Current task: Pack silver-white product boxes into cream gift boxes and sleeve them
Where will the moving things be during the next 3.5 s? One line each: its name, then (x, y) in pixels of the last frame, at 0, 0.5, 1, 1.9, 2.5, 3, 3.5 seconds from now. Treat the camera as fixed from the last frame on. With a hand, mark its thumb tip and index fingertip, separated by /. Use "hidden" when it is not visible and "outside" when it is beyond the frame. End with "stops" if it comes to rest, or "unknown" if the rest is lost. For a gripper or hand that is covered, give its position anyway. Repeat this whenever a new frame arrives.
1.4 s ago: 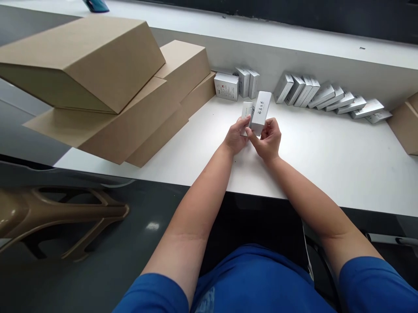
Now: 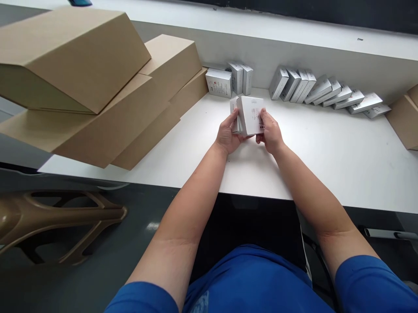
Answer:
silver-white product box: (235, 115) (245, 130) (241, 123) (238, 117) (245, 127) (239, 127) (234, 132)
silver-white product box: (251, 116) (256, 109) (258, 123) (254, 125) (256, 122) (251, 123) (249, 120)
left hand: (238, 104)/(249, 107) (240, 106)/(254, 111) (241, 109)/(258, 123) (251, 118)/(260, 121) (249, 120)/(266, 139) (246, 111)/(257, 114) (236, 104)/(256, 109)
right hand: (264, 103)/(254, 114) (251, 119)/(261, 99) (259, 127)/(251, 116) (251, 147)/(256, 98) (252, 150)/(250, 107) (244, 153)/(244, 104) (243, 154)/(250, 90)

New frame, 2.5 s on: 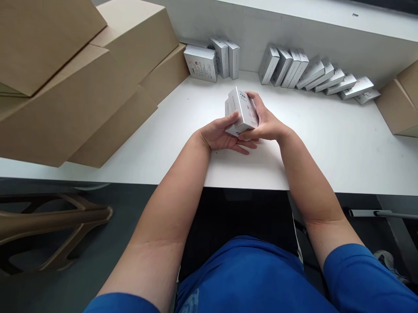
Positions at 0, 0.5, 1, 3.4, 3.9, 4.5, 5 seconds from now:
silver-white product box: (231, 115) (224, 115) (218, 120) (220, 105) (225, 113) (230, 117) (231, 118)
silver-white product box: (244, 110) (239, 111) (236, 107) (243, 92) (242, 105) (259, 106) (259, 106)
cream gift box with folding lid: hidden hidden hidden outside (356, 84) (331, 170) (321, 164)
left hand: (236, 106)/(256, 128) (232, 95)/(245, 100) (218, 87)/(243, 94) (226, 100)/(220, 94) (232, 113)/(213, 96) (233, 115)/(219, 98) (290, 161)/(275, 155)
right hand: (241, 140)/(237, 91) (232, 144)/(229, 89) (230, 145)/(235, 70) outside (377, 124)/outside (359, 135)/(355, 129) (321, 144)/(326, 143)

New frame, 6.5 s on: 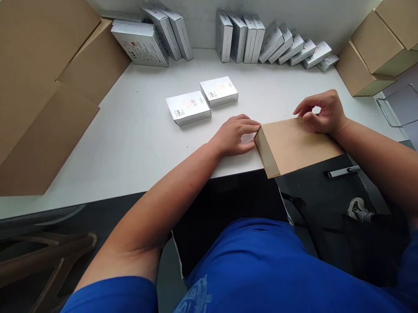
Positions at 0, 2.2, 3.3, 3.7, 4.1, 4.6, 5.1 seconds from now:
silver-white product box: (188, 107) (188, 107) (136, 66) (178, 80) (185, 95) (185, 102) (262, 97)
silver-white product box: (219, 90) (219, 90) (218, 90) (192, 115) (192, 115) (211, 119) (262, 124)
cream gift box with folding lid: (297, 146) hidden (259, 128) stops
left hand: (252, 138)/(264, 135) (255, 130)/(258, 102) (174, 85)/(139, 61) (197, 103)/(161, 58) (194, 116)/(156, 62) (202, 125)/(181, 83) (198, 105)/(180, 72)

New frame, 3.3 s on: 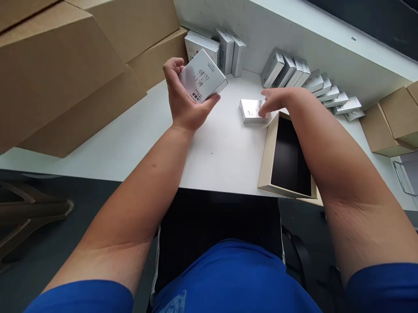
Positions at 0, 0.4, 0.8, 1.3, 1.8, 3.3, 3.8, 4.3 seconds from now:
silver-white product box: (202, 77) (232, 98) (229, 109) (228, 115) (302, 136) (300, 179) stops
silver-white product box: (254, 110) (227, 126) (227, 126) (243, 135) (293, 157) (283, 178) stops
left hand: (223, 98)/(203, 72) (236, 118)/(222, 75) (231, 129)/(215, 75) (234, 138)/(227, 97) (237, 121)/(230, 88) (233, 121)/(219, 94) (222, 92)/(189, 60) (226, 72)/(198, 53)
right hand: (258, 117)/(260, 105) (245, 110)/(242, 93) (238, 134)/(229, 98) (237, 138)/(233, 111) (289, 159)/(307, 114) (324, 146)/(316, 154) (329, 156)/(323, 155) (315, 156)/(317, 152)

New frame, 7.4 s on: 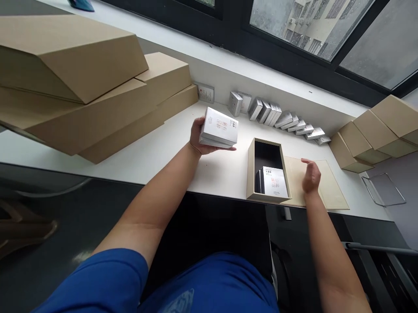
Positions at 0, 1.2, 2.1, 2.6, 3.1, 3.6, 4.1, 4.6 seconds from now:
silver-white product box: (216, 139) (222, 128) (260, 129) (261, 153) hidden hidden hidden hidden
silver-white product box: (221, 125) (250, 113) (272, 137) (270, 151) (267, 152) (265, 153) stops
left hand: (204, 115)/(227, 120) (218, 133)/(233, 130) (234, 144)/(244, 135) (241, 143)/(244, 143) (242, 145)/(245, 145) stops
right hand: (309, 164)/(299, 162) (234, 117)/(246, 121) (254, 138)/(274, 126) (260, 159)/(280, 142) unknown

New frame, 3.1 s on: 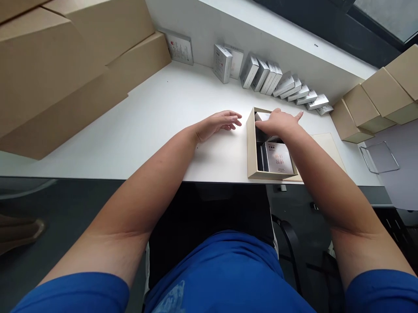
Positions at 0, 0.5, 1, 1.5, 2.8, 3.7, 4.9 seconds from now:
silver-white product box: (278, 158) (278, 158) (278, 158) (278, 158) (278, 158) (278, 158) (288, 171)
silver-white product box: (270, 126) (267, 128) (266, 126) (265, 129) (269, 121) (273, 133) (279, 136)
left hand: (240, 119)/(243, 119) (239, 120)/(242, 120) (239, 119)/(241, 120) (239, 121)/(241, 120) (241, 129)/(243, 122) (242, 146)/(245, 129) (240, 143)/(244, 130)

